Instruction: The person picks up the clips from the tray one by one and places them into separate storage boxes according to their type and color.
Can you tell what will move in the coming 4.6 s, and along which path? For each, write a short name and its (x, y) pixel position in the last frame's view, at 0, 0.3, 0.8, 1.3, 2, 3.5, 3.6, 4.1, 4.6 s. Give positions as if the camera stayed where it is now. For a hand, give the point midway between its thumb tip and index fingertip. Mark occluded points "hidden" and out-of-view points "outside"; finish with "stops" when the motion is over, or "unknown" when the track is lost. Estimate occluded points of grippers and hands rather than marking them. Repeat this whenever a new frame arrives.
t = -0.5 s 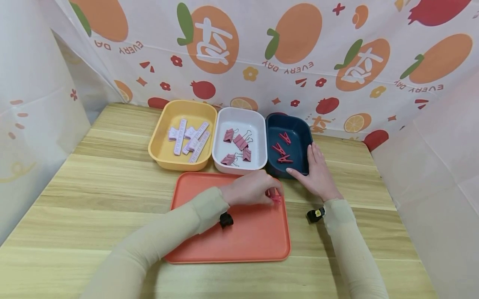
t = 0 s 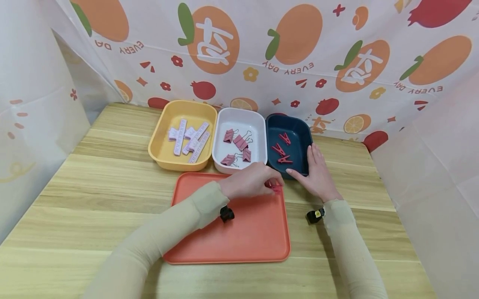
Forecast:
red clothespin: (276, 189) (278, 179) (283, 174) (287, 160) (289, 149) stops
left hand: (268, 192) (269, 182) (273, 174) (279, 162) (280, 149) (291, 134) (291, 132) (275, 128) (237, 136)

